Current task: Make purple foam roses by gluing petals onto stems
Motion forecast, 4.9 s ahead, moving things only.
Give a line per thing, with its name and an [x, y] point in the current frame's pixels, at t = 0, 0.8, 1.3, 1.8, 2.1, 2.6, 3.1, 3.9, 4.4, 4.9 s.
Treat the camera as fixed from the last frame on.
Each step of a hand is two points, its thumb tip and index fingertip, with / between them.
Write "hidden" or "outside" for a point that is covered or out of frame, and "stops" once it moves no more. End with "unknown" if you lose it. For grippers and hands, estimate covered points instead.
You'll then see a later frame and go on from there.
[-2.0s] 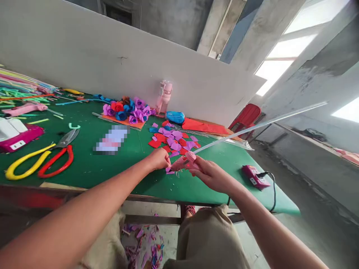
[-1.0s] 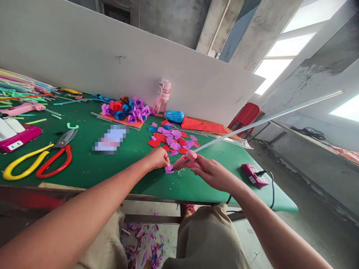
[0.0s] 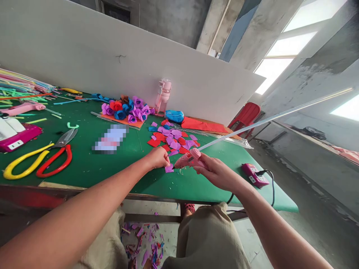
pink hot glue gun with long glue stick: [189, 159] [197, 158] [204, 159] [210, 166] stops
purple foam rosebud on a stem: hidden hidden [167, 150] [174, 158] [180, 155] [181, 154] [181, 154] [188, 160] stops
purple foam petal: [169, 168] [169, 168] [173, 159] [179, 169] [189, 167] [201, 159] [195, 158] [192, 159] stops
left hand: [168, 167]/[169, 168] [170, 167]/[168, 167] [177, 158]/[169, 155] [184, 169]/[179, 169] [189, 168]/[181, 164] [181, 167]/[173, 166] [183, 170]/[177, 167] [190, 179]/[183, 172] stops
right hand: [195, 166]/[191, 163] [201, 164]/[201, 168] [205, 161]/[211, 170] [180, 167]/[177, 173] [193, 168]/[190, 170] [208, 162]/[204, 164] [203, 163]/[196, 164] [200, 164]/[192, 165] [198, 167]/[190, 169] [198, 168]/[192, 169]

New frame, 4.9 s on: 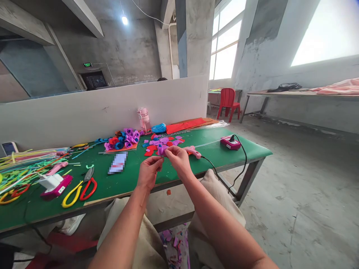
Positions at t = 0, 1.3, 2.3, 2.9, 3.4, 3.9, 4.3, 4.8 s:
left hand: [165, 159]/[162, 159] [165, 159]/[164, 160] [164, 159]/[164, 158] [157, 156]/[158, 155] stops
right hand: [167, 152]/[165, 154] [166, 152]/[165, 154] [160, 157]/[161, 157] [159, 160]/[161, 159] stops

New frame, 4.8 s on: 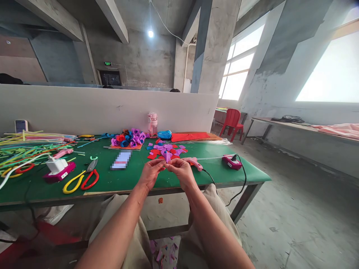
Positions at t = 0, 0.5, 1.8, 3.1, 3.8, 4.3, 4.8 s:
right hand: [165, 166]/[168, 164] [165, 164]/[168, 160] [168, 161]/[165, 160] [169, 162]/[168, 162] [167, 163]/[168, 162] [167, 161]/[169, 161] [174, 159]/[173, 160]

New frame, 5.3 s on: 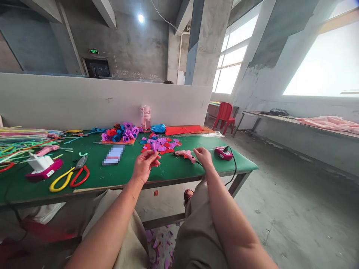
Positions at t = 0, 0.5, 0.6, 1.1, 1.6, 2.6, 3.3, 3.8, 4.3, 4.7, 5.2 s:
pink hot glue gun with long glue stick: [187, 155] [185, 155] [184, 151] [177, 145] [167, 146] [166, 148] [168, 149] [177, 145] [183, 151] [180, 154] [185, 156]
right hand: [194, 149]/[194, 151] [187, 154]/[188, 154] [188, 153]/[189, 154] [184, 147]/[177, 150] [173, 150]/[173, 154] [171, 154]/[169, 155] [171, 154]/[169, 155] [179, 147]/[176, 151] [182, 153]/[183, 157] [177, 152]/[179, 151] [157, 156]/[158, 153]

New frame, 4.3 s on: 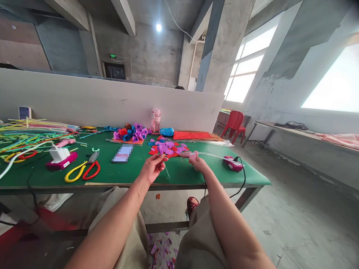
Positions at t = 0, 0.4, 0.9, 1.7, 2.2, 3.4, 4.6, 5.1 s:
purple foam rosebud on a stem: [162, 150] [163, 150] [167, 152] [167, 152] [167, 152] [168, 152] stops
left hand: [164, 156]/[164, 156] [167, 157]/[165, 157] [170, 159]/[168, 158] [171, 159]/[169, 159] [170, 159]/[169, 159] [171, 159]/[169, 160] [171, 160]/[170, 161] [173, 161]/[172, 161]
right hand: [189, 158]/[190, 162] [184, 156]/[187, 155] [165, 158]/[166, 156] [169, 156]/[168, 156] [168, 157]/[168, 156] [168, 157]/[167, 157] [169, 158]/[167, 157] [170, 161]/[169, 158]

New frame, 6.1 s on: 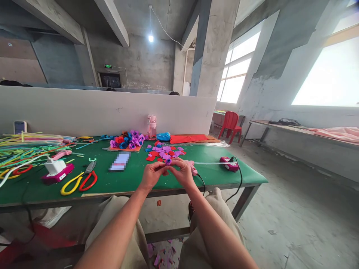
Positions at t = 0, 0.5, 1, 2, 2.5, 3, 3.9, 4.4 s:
purple foam rosebud on a stem: [168, 161] [168, 160] [169, 160] [171, 160] [172, 157] [171, 157] [184, 151] [203, 149]
left hand: [170, 167]/[170, 168] [169, 166]/[167, 166] [169, 167]/[169, 167] [171, 168]/[170, 168] [169, 169]/[169, 171] [169, 168]/[169, 167] [173, 172]/[171, 172] [177, 191]/[176, 196]
right hand: [167, 166]/[166, 165] [167, 165]/[167, 165] [168, 164]/[168, 164] [170, 162]/[170, 166] [170, 160]/[171, 165] [169, 162]/[170, 167] [181, 154]/[181, 159] [199, 150]/[198, 155]

